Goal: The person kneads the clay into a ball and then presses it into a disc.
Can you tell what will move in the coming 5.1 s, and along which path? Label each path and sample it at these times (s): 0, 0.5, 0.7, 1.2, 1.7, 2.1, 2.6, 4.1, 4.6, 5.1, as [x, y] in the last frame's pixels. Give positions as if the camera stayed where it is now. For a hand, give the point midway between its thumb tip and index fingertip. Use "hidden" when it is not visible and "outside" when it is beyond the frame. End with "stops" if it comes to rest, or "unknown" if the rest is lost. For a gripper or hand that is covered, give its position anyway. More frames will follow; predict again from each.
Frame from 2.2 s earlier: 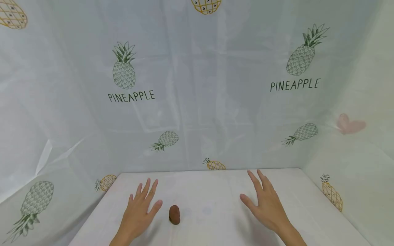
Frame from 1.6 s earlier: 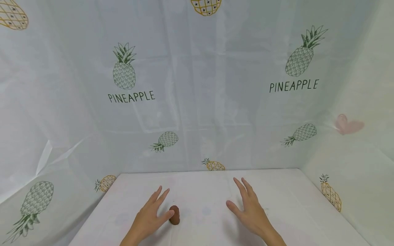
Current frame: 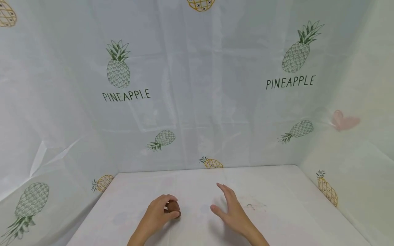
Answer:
brown clay lump: [174, 208] [186, 192] [194, 188] [209, 185] [220, 182] [223, 183] [225, 184] [215, 195] [211, 199] [208, 200]
left hand: [178, 211] [191, 193] [198, 189] [213, 184] [224, 182] [228, 184] [223, 181] [195, 167] [194, 170] [187, 168]
right hand: [215, 197] [219, 181] [221, 174] [231, 162] [233, 157] [234, 157] [232, 157] [228, 162] [219, 166] [221, 169]

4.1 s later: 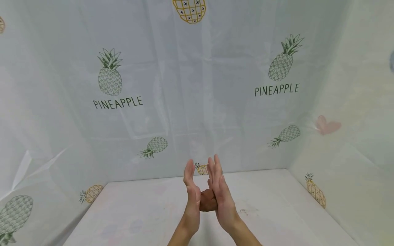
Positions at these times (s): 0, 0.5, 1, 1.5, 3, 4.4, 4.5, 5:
brown clay lump: [208, 201] [204, 204] [201, 206] [213, 207] [213, 210] [206, 206] [210, 206] [215, 202]
left hand: [188, 173] [187, 176] [180, 175] [196, 181] [198, 181] [191, 175] [195, 177] [202, 180]
right hand: [220, 167] [212, 172] [214, 174] [225, 171] [227, 167] [217, 174] [220, 172] [228, 166]

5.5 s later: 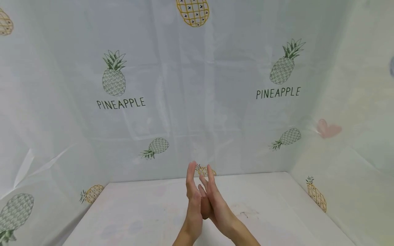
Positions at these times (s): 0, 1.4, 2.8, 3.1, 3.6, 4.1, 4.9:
brown clay lump: [206, 208] [211, 206] [206, 207] [199, 207] [208, 204] [214, 203] [200, 204]
left hand: [195, 178] [198, 182] [192, 177] [182, 173] [195, 177] [201, 180] [184, 173]
right hand: [211, 174] [221, 170] [214, 172] [210, 176] [220, 172] [228, 168] [213, 174]

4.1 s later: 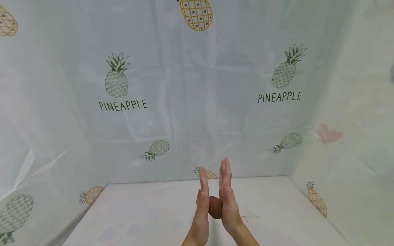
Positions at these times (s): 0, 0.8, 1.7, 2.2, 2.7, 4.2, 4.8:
brown clay lump: [215, 207] [201, 208] [212, 207] [197, 210] [203, 207] [201, 207] [212, 206]
left hand: [203, 183] [186, 176] [198, 186] [181, 178] [188, 181] [186, 181] [197, 185]
right hand: [229, 171] [214, 178] [223, 172] [206, 180] [217, 174] [215, 176] [222, 172]

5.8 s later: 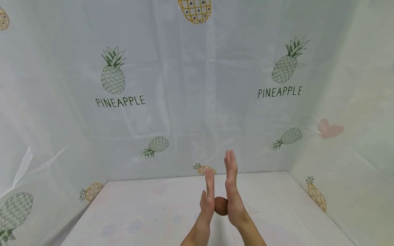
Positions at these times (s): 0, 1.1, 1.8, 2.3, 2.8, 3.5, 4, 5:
brown clay lump: [221, 206] [211, 208] [202, 210] [205, 210] [214, 211] [197, 213] [216, 212] [202, 211]
left hand: [209, 187] [197, 181] [187, 178] [190, 178] [203, 185] [181, 175] [203, 185] [185, 177]
right hand: [232, 166] [225, 171] [206, 176] [214, 173] [224, 169] [204, 180] [227, 169] [216, 173]

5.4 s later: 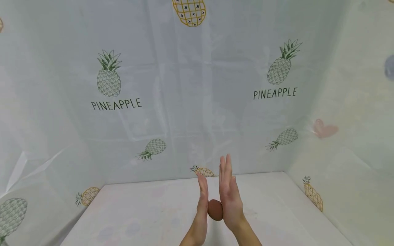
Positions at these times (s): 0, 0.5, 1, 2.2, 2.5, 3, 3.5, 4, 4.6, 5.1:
brown clay lump: [215, 210] [204, 211] [198, 210] [196, 211] [212, 210] [201, 212] [197, 210] [217, 208] [192, 210] [210, 210]
left hand: [201, 184] [190, 182] [182, 178] [180, 179] [198, 186] [188, 182] [182, 178] [203, 188] [176, 177] [197, 185]
right hand: [233, 167] [212, 173] [210, 176] [204, 178] [225, 170] [207, 174] [207, 176] [228, 168] [205, 178] [222, 171]

